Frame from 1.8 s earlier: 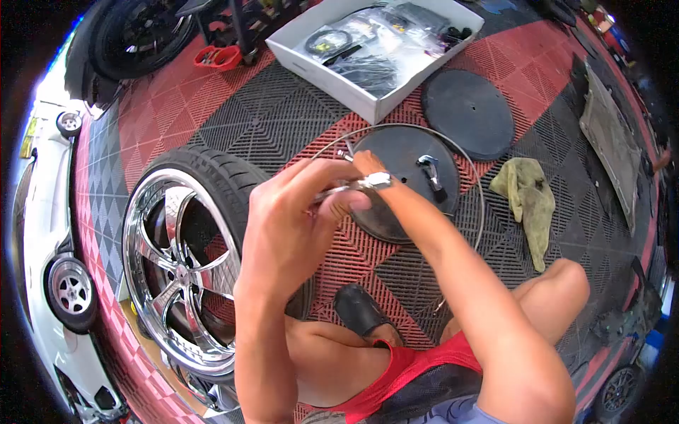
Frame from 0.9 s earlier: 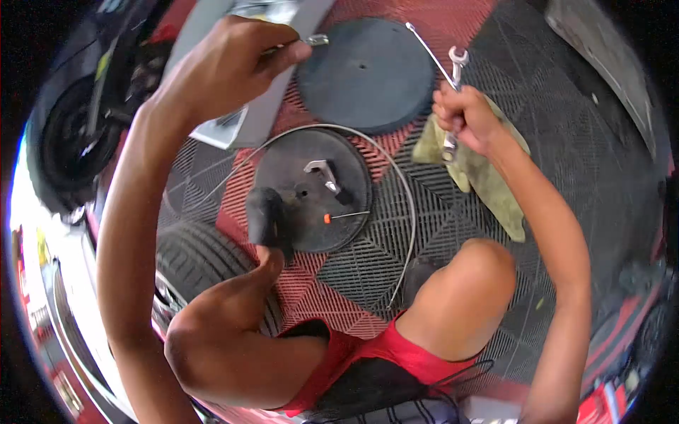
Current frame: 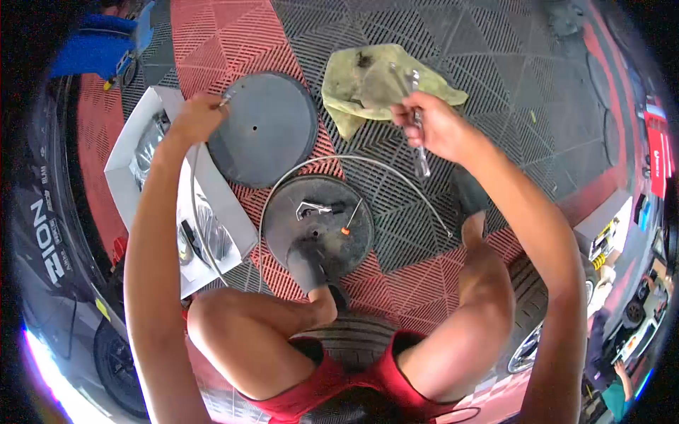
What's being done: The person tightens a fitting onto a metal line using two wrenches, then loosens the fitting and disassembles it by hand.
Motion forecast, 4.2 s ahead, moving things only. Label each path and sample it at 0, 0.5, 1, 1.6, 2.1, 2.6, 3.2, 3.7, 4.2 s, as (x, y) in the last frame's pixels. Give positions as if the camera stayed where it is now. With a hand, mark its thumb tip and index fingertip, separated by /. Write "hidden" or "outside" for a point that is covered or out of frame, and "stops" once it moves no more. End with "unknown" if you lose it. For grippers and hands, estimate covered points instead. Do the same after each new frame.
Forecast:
braided steel hose with end fitting: (278, 182) outside outside outside outside outside outside outside outside
small slim combination wrench: (403, 90) (561, 416) outside outside outside outside outside outside outside
large ratcheting combination wrench: (417, 127) outside outside outside outside outside outside outside outside
left hand: (230, 115)/(226, 119) (125, 397)/(117, 376) outside outside outside outside outside outside outside
right hand: (398, 103)/(390, 118) outside outside outside outside outside outside outside outside

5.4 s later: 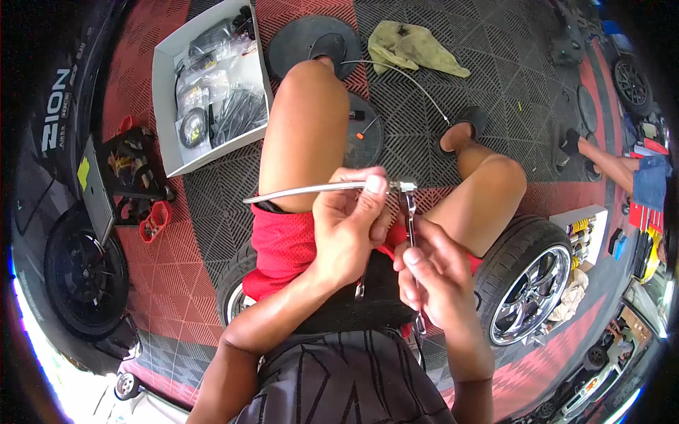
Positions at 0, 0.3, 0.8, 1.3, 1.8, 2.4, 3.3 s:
braided steel hose with end fitting: (297, 191) (301, 194) (289, 206) (284, 205) (292, 209) (293, 206) (321, 187)
small slim combination wrench: (366, 260) (363, 265) (332, 301) (325, 302) (352, 300) (345, 273) (367, 249)
large ratcheting combination wrench: (415, 257) (461, 252) (444, 225) (425, 241) (431, 236) (505, 199) (495, 258)
left hand: (376, 180)/(381, 176) (370, 189)/(382, 178) (371, 222)/(382, 214) (372, 224)/(379, 211) (376, 213)/(380, 206) (348, 200)/(361, 209) (350, 175)/(365, 169)
right hand: (411, 246)/(402, 216) (416, 209)/(435, 180) (401, 228)/(406, 211) (391, 236)/(399, 217) (395, 232)/(400, 216) (488, 180)/(479, 172) (494, 276)/(499, 268)

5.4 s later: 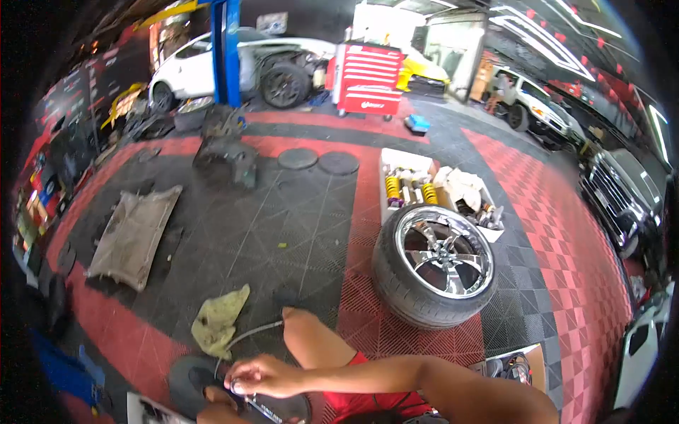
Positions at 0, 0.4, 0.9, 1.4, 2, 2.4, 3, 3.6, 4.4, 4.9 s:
large ratcheting combination wrench: hidden (250, 410) (243, 406) (240, 414) (250, 409) (244, 411) (267, 399) (261, 408) (262, 414) (267, 421)

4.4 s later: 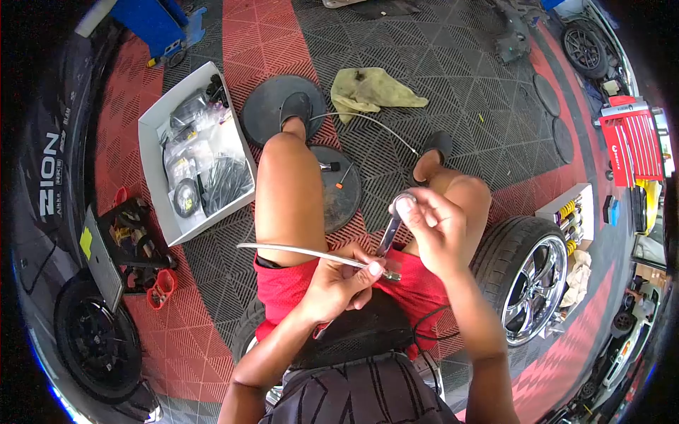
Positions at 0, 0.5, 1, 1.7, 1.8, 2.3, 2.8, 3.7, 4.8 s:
braided steel hose with end fitting: (297, 250) (291, 254) (291, 244) (284, 239) (284, 241) (284, 251) (277, 251) (272, 255) (268, 249)
small slim combination wrench: (329, 320) (328, 318) (326, 316) (339, 281) (340, 279) (343, 281) (340, 280) (335, 294) (331, 297)
large ratcheting combination wrench: (390, 233) (385, 246) (349, 233) (370, 265) (366, 267) (358, 266) (354, 255) (359, 282) (374, 280)
left hand: (378, 265)/(376, 269) (362, 271)/(363, 275) (360, 254)/(363, 258) (324, 229)/(331, 219) (330, 232)/(330, 218) (331, 236)/(331, 223) (321, 227)/(326, 222) (327, 233)/(327, 224) (333, 231)/(334, 226)
right hand: (410, 201)/(404, 197) (400, 233)/(400, 224) (365, 218)/(337, 227) (370, 269)/(363, 243) (366, 271)/(359, 245) (356, 274)/(353, 240) (355, 269)/(353, 240) (353, 288)/(351, 251) (352, 293)/(344, 260)

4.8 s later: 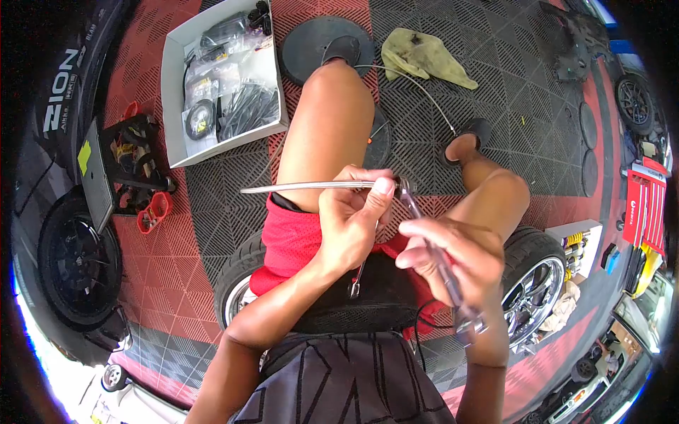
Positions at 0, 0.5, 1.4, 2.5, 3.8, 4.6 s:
braided steel hose with end fitting: (299, 185) (296, 187) (311, 190) (319, 190) (322, 196) (311, 206)
small slim combination wrench: (363, 260) (353, 268) (354, 281) (360, 281) (370, 281) (373, 286)
large ratcheting combination wrench: (435, 254) (464, 149) (489, 165) (497, 166) (513, 178) (410, 151)
left hand: (387, 182)/(387, 177) (378, 183)/(375, 187) (396, 196)/(383, 208) (400, 195)/(386, 207) (392, 205)/(400, 203) (380, 203)/(384, 221)
right hand: (400, 263)/(408, 220) (430, 162)/(428, 162) (455, 125)/(453, 157) (471, 119)/(460, 153) (504, 136)/(471, 144) (401, 104)/(397, 116)

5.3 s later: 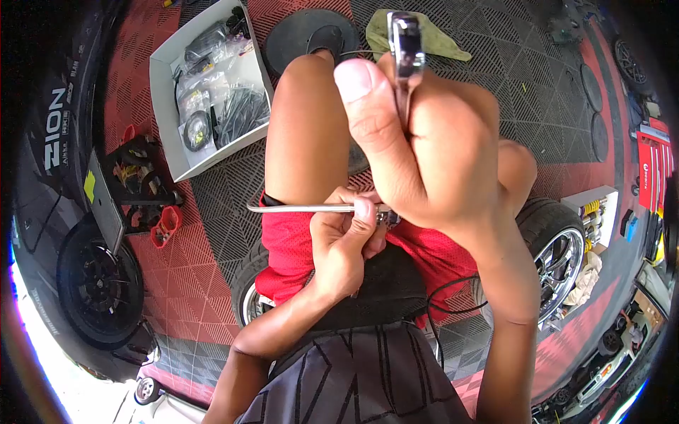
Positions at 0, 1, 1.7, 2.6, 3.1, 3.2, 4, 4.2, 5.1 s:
braided steel hose with end fitting: (297, 209) (291, 205) (283, 210) (287, 196) (285, 191) (283, 189) (281, 211) (285, 212) (283, 199)
small slim combination wrench: (359, 284) (352, 287) hidden (359, 277) (355, 276) (353, 276) (365, 250) (368, 243) hidden
large ratcheting combination wrench: (403, 106) (402, 119) (395, 115) (409, 118) (424, 88) (403, 78) (408, 101) (424, 103) (397, 109)
left hand: (368, 200)/(378, 201) (369, 197)/(363, 213) (360, 194)/(353, 208) (356, 192)/(348, 195) (349, 172)/(345, 190) (349, 169)/(344, 188) (344, 184)/(363, 191) (327, 185)/(369, 180) (347, 177)/(361, 192)
right hand: (343, 81)/(386, 120) (367, 64)/(390, 114) (376, 55)/(386, 102) (323, 102)/(368, 125) (356, 48)/(382, 91) (350, 35)/(377, 80) (373, 24)/(398, 76) (408, 4)/(415, 70) (359, 35)/(391, 77)

